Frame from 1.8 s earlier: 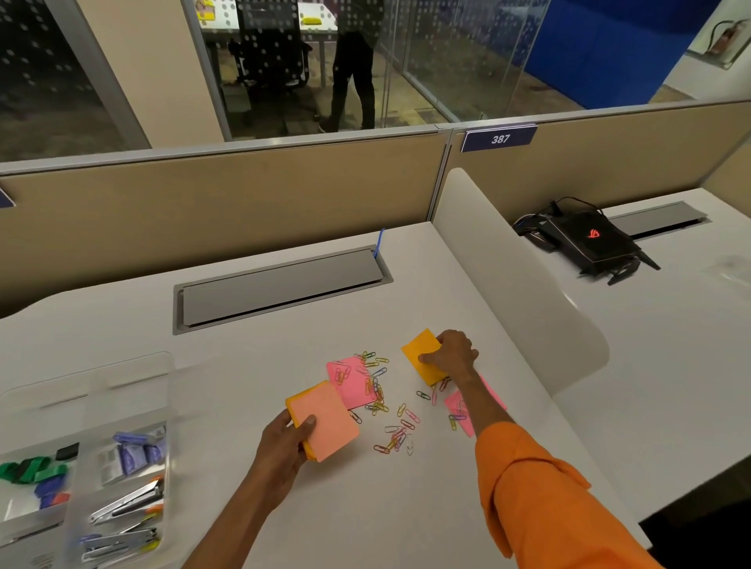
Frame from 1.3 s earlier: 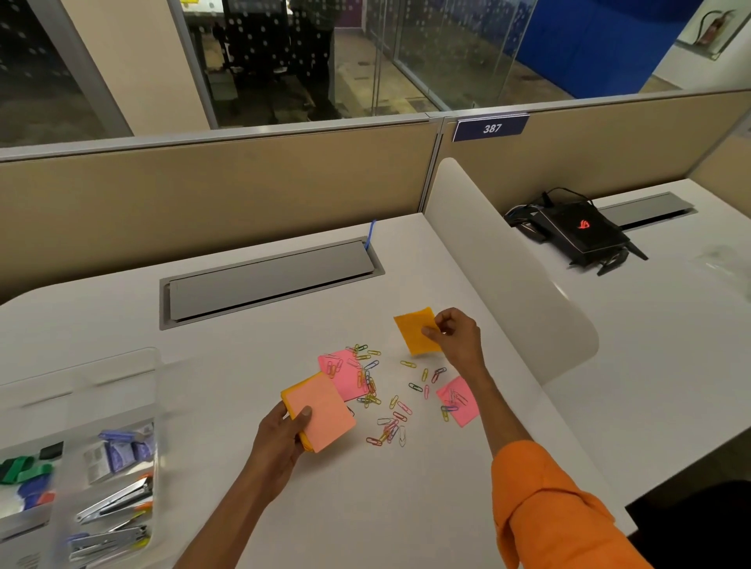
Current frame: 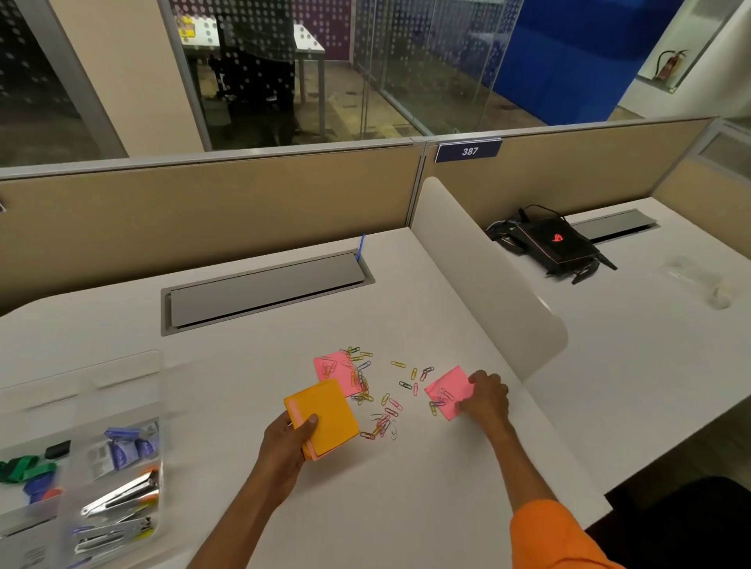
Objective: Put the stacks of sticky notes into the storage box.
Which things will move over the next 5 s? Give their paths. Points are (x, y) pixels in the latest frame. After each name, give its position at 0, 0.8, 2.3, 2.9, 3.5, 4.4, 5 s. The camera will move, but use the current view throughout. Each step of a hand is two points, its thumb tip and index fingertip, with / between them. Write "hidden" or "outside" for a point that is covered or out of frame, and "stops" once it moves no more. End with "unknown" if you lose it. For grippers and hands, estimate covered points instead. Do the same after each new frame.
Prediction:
stack of sticky notes: (300, 428) (302, 431) (285, 438) (273, 438) (277, 436) (281, 434) (285, 430)
orange sticky note pad: (325, 417) (326, 418) (276, 409) (262, 409) (265, 407) (270, 404) (273, 402)
pink sticky note pad: (451, 392) (459, 382) (286, 440) (272, 438) (275, 435) (281, 435) (287, 432)
pink sticky note pad: (337, 372) (337, 372) (332, 369) (334, 363) (339, 364) (340, 371) (369, 362)
left hand: (312, 416)/(304, 406) (313, 418)/(304, 409) (283, 437)/(276, 425) (271, 436)/(263, 427) (275, 433)/(266, 425) (279, 432)/(274, 422) (282, 428)/(276, 417)
right hand: (455, 410)/(473, 389) (469, 389)/(478, 383) (325, 388)/(339, 387) (318, 398)/(332, 390) (323, 430)/(319, 413) (364, 399)/(356, 384) (379, 377)/(381, 363)

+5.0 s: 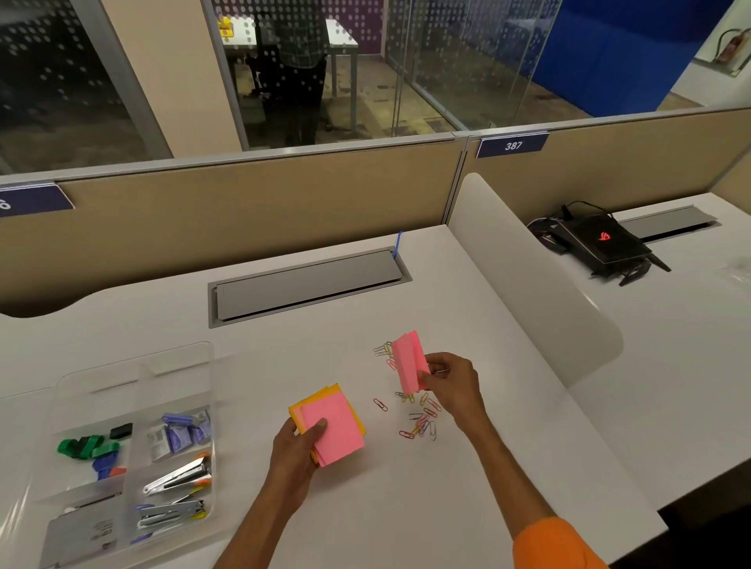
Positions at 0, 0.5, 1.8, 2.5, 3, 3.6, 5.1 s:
stack of sticky notes: (327, 425) (337, 413) (337, 414) (293, 420) (226, 421) (131, 414) (109, 403)
pink sticky note pad: (411, 361) (359, 396) hidden hidden hidden hidden hidden
left hand: (325, 423)/(318, 412) (339, 412)/(343, 399) (334, 418)/(328, 403) (266, 430)/(265, 408) (179, 436)/(178, 415) (71, 430)/(72, 410) (42, 440)/(35, 413)
right hand: (421, 377)/(422, 363) (374, 417)/(374, 413) (359, 420)/(351, 389) (303, 433)/(311, 413) (205, 471)/(219, 394) (114, 421)/(140, 415) (126, 385)/(139, 364)

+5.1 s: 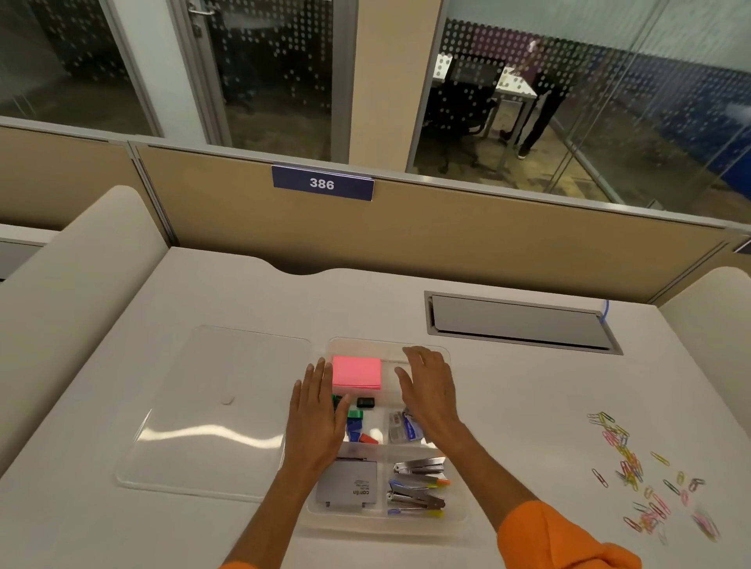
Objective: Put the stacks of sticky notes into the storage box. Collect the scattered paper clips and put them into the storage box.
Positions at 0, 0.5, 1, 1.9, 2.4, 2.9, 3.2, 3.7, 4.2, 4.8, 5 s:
large bunch of colored paper clips: (636, 475) (636, 475) (636, 475) (636, 475) (630, 471) (620, 461) (606, 447) (597, 456) (602, 453) (601, 469) (602, 464)
left hand: (347, 393)/(328, 364) (431, 405)/(409, 369) (564, 441)/(538, 398) (662, 553)/(603, 448) (669, 516)/(608, 427) (634, 441)/(610, 402) (618, 424)/(611, 403) (612, 434)/(618, 413) (593, 467)/(593, 468) (616, 477)/(614, 466) (601, 455)/(605, 443)
right hand: (402, 369)/(408, 353) (485, 404)/(494, 383) (632, 452)/(622, 424) (687, 552)/(748, 509) (672, 512)/(717, 474) (642, 499)/(673, 446) (621, 474)/(652, 428) (617, 449)/(628, 424) (628, 452)/(624, 428) (626, 471)/(623, 441) (619, 474)/(629, 436)

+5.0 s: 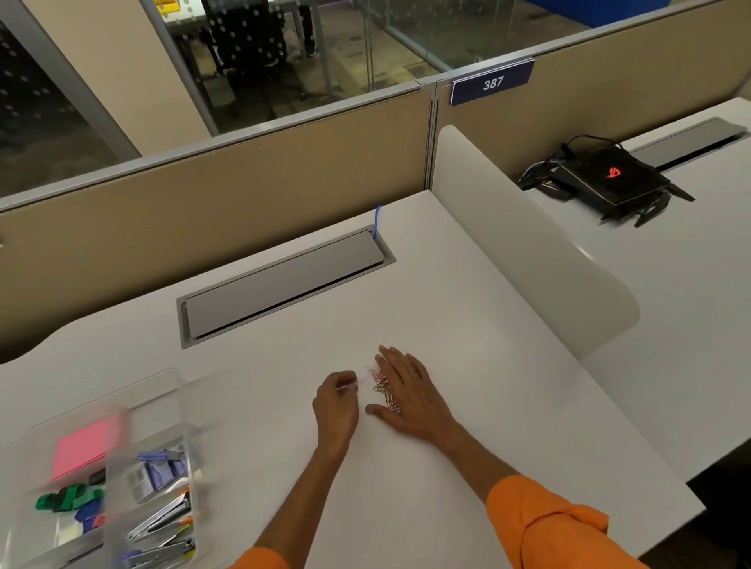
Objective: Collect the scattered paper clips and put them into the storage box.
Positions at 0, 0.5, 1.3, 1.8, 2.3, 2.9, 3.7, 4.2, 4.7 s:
large bunch of colored paper clips: (383, 387) (378, 383) (394, 383) (395, 377) (394, 376) (393, 380) (323, 384) (189, 423) (152, 420)
left hand: (350, 393)/(355, 377) (357, 380)/(368, 365) (343, 387)/(349, 371) (348, 383)/(348, 372) (360, 369)/(382, 361) (358, 356)/(381, 346) (277, 380)/(297, 361) (138, 420)/(163, 401) (99, 424)/(113, 417)
right hand: (368, 403)/(380, 355) (371, 381)/(377, 360) (370, 367)/(381, 375) (380, 370)/(382, 379) (394, 342)/(400, 373) (406, 340)/(385, 360) (336, 352)/(297, 349) (185, 392)/(151, 399) (152, 389)/(133, 400)

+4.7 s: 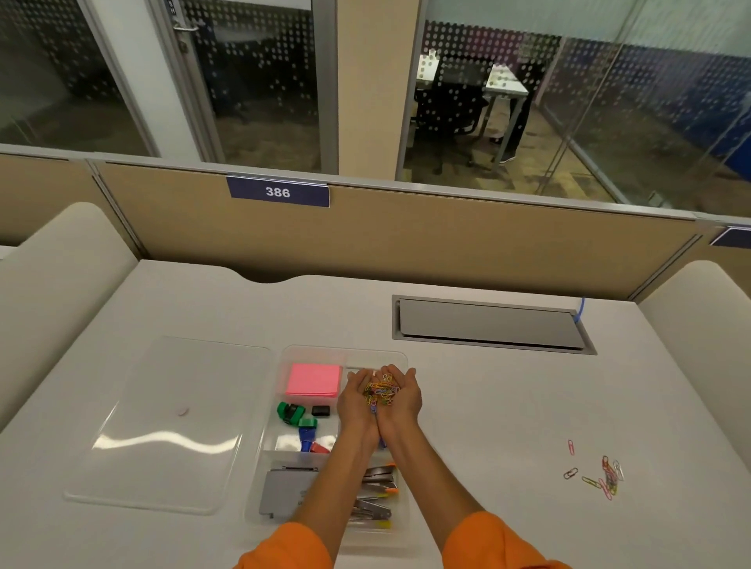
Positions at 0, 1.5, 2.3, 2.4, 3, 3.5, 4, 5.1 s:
small bunch of colored paper clips: (603, 474) (603, 474) (603, 474) (606, 477) (596, 470) (581, 462) (581, 458) (582, 449)
left hand: (368, 374)/(379, 373) (490, 388)/(500, 387) (595, 490)/(582, 443) (593, 490)/(580, 441) (579, 477)/(583, 456) (590, 465)/(592, 457) (589, 465)/(585, 455) (577, 441)/(592, 457)
right hand: (404, 365)/(380, 365) (542, 391)/(512, 381) (624, 485)/(641, 464) (615, 495)/(636, 465) (594, 485)/(605, 458) (600, 473)/(593, 461) (591, 469)/(595, 458) (598, 460)/(602, 449)

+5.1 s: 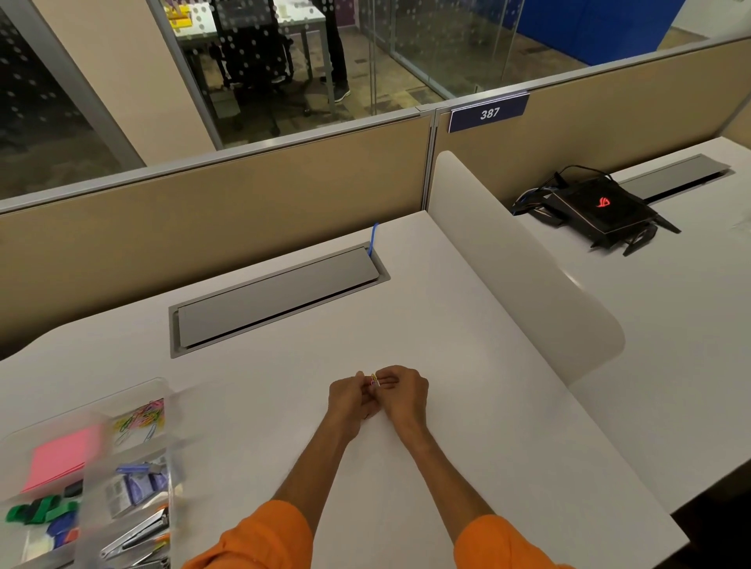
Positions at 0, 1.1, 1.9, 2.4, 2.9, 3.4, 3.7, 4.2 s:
small bunch of colored paper clips: (373, 382) (330, 408) (322, 416) (316, 418) (315, 419) (317, 418) (327, 416) (321, 417)
left hand: (362, 379)/(377, 388) (321, 395)/(326, 393) (312, 401)/(319, 398) (305, 403)/(313, 400) (303, 405)/(311, 401) (305, 405)/(311, 403) (313, 401)/(316, 405) (311, 403)/(321, 404)
right hand: (374, 391)/(375, 380) (393, 412)/(394, 399) (400, 410)/(397, 403) (377, 407)/(366, 406) (372, 413)/(363, 409) (361, 407)/(353, 405) (340, 408)/(330, 409) (321, 418)/(325, 409)

